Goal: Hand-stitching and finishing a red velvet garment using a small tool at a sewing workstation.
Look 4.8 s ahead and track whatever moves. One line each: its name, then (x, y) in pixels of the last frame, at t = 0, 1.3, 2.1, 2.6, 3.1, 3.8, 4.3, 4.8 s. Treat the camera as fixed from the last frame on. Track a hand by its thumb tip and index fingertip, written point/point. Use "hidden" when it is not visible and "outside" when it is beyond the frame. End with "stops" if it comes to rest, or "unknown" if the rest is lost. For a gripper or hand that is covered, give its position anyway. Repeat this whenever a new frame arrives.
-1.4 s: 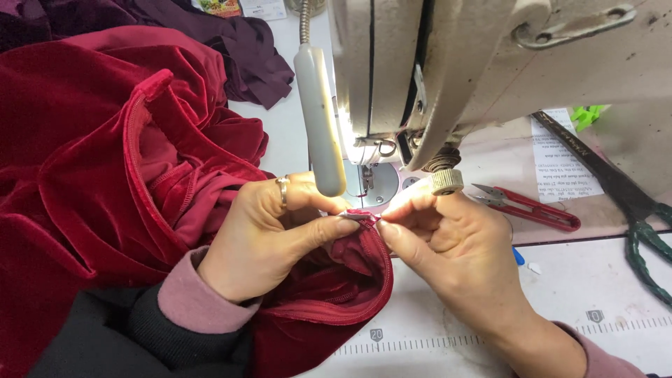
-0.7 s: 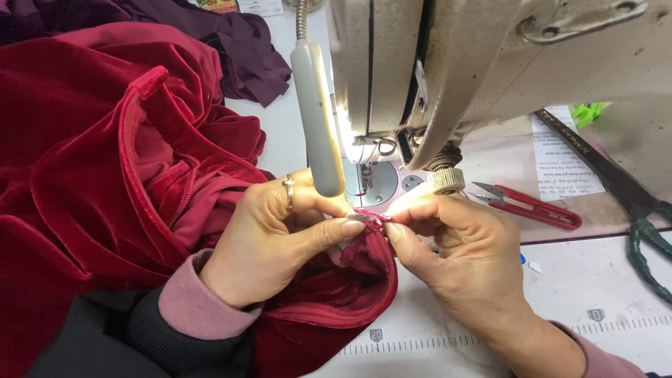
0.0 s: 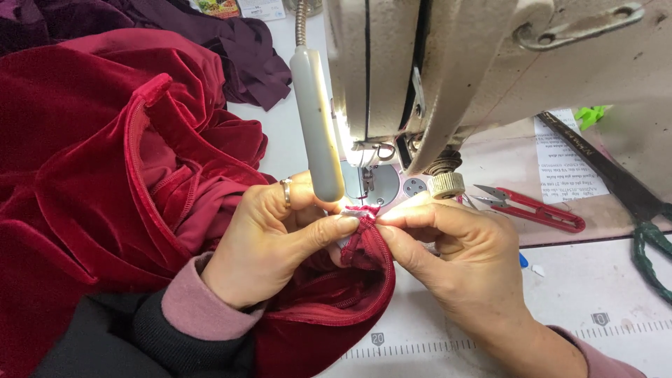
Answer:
left hand: (355, 225)/(352, 227) (347, 239)/(362, 223) (356, 253)/(372, 233) (363, 259)/(373, 240) (361, 259)/(371, 241) (366, 268)/(378, 246) (365, 265)/(377, 243) (368, 262)/(377, 243)
right hand: (383, 232)/(383, 229) (385, 234)/(374, 231) (388, 242)/(380, 224) (386, 227)/(382, 240) (388, 249)/(378, 242) (385, 250)/(380, 242) (394, 249)/(377, 242) (392, 236)/(382, 239)

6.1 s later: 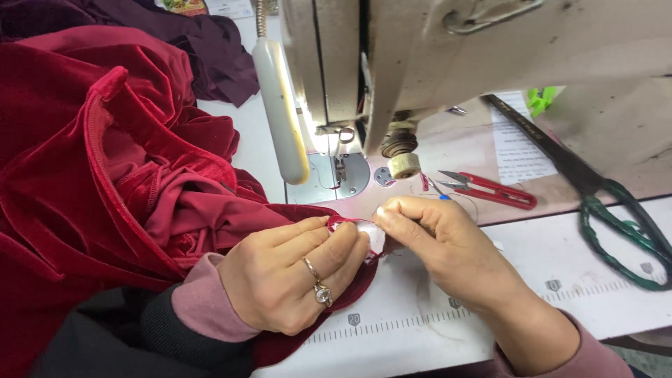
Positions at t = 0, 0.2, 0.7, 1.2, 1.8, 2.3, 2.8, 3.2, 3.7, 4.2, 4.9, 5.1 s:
red velvet garment: (128, 189) (131, 190) (130, 201) (146, 202) (117, 214) (116, 207) (120, 204) (119, 204) (129, 199) (130, 209) (122, 207) (124, 201)
large green-handled scissors: (580, 176) (580, 176) (587, 183) (602, 192) (536, 290) (524, 290) (531, 290) (533, 292) (608, 219) (566, 186) stops
left hand: (353, 264)/(365, 243) (350, 264)/(369, 245) (344, 275)/(369, 254) (349, 271)/(369, 254) (349, 266)/(361, 249) (352, 267)/(363, 248) (358, 261)/(362, 251) (358, 264)/(364, 248) (343, 258)/(355, 245) (322, 232)/(326, 222) (314, 229)/(319, 221) (316, 229)/(320, 221)
right hand: (376, 212)/(410, 245) (460, 214)/(435, 230) (626, 244)/(634, 178) (632, 243)/(630, 190) (530, 332)/(545, 306) (519, 331)/(533, 305) (525, 322)/(559, 311) (526, 322)/(559, 307) (585, 257)/(616, 218) (573, 226)/(586, 176) (334, 239)/(318, 215) (440, 232)/(397, 197)

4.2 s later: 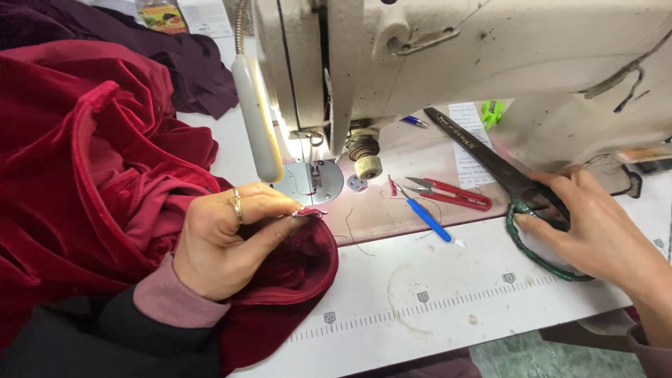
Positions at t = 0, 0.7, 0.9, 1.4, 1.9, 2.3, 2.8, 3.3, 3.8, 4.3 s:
red velvet garment: (116, 197) (109, 194) (110, 190) (113, 189) (116, 186) (117, 185) (115, 192) (102, 193) (101, 195) (106, 187)
right hand: (522, 219)/(532, 175) (310, 234)/(295, 213) (407, 226)/(368, 195) (340, 194)/(322, 180) (349, 243)/(316, 215) (323, 216)/(311, 188) (341, 203)/(320, 191) (391, 176)/(407, 195) (319, 216)/(312, 215) (319, 212)/(309, 213)

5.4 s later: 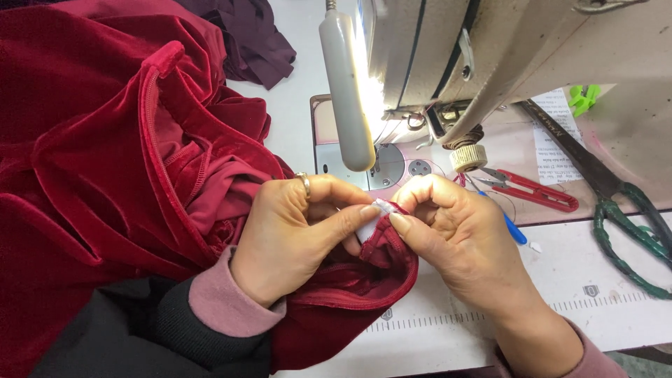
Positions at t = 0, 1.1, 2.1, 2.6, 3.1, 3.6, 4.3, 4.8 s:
left hand: (378, 214)/(377, 208) (372, 212)/(367, 225) (394, 238)/(380, 231) (378, 222)/(376, 217) (376, 220)/(374, 213) (376, 217)/(376, 212) (371, 208)/(376, 204) (377, 213)/(379, 209)
right hand: (393, 215)/(397, 221) (396, 218)/(394, 215) (396, 215)/(412, 225) (419, 204)/(406, 204) (398, 217)/(389, 216) (399, 223)/(389, 223) (394, 218)/(391, 218) (392, 223)/(386, 214)

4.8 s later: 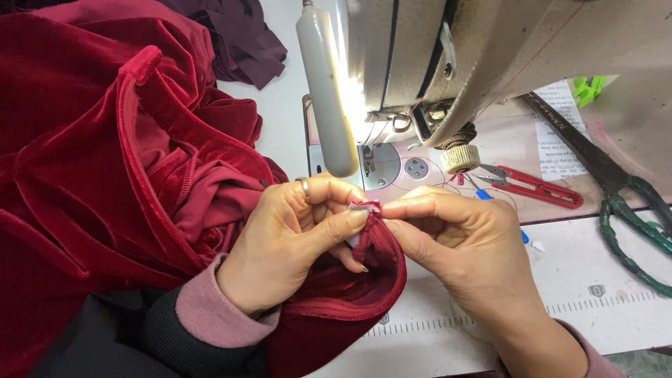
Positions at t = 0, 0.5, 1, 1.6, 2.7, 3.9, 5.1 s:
red velvet garment: (155, 174) (157, 173) (158, 172) (160, 172) (158, 176) (158, 201) (121, 163)
left hand: (367, 218)/(370, 213) (370, 222)/(372, 215) (369, 217)/(367, 212) (371, 224)/(366, 217) (373, 224)/(361, 224) (400, 304)/(363, 210) (365, 232)/(361, 196)
right hand: (384, 227)/(378, 218) (381, 228)/(377, 225) (385, 226)/(381, 223) (385, 223)/(379, 222) (388, 233)/(384, 227) (427, 219)/(425, 229) (372, 210)/(366, 207)

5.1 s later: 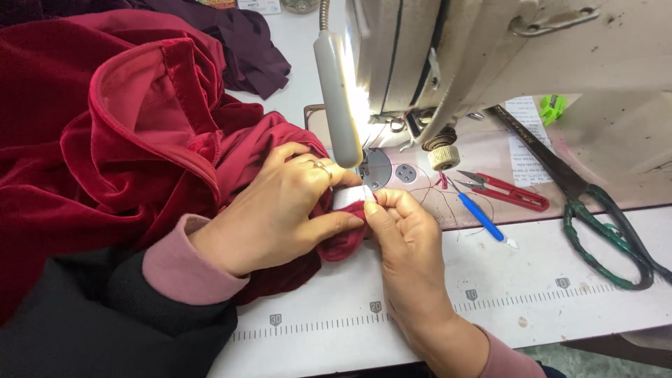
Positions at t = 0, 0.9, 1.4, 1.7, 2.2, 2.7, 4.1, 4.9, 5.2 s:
red velvet garment: (152, 152) (155, 154) (163, 153) (167, 152) (169, 154) (169, 154) (177, 150) (181, 155) (182, 156)
left hand: (362, 220)/(359, 191) (336, 220)/(347, 182) (337, 220)/(336, 206) (363, 223)/(355, 194) (359, 204)/(351, 206) (361, 212)/(351, 215) (362, 204)/(335, 224) (362, 215)/(352, 231) (362, 217)/(353, 232)
right hand: (368, 202)/(362, 201) (373, 202)/(366, 199) (369, 205)/(365, 204) (373, 203)/(366, 200) (368, 209)/(365, 213) (369, 209)/(368, 214) (400, 200)/(383, 214) (393, 202)/(370, 216) (392, 205)/(373, 218)

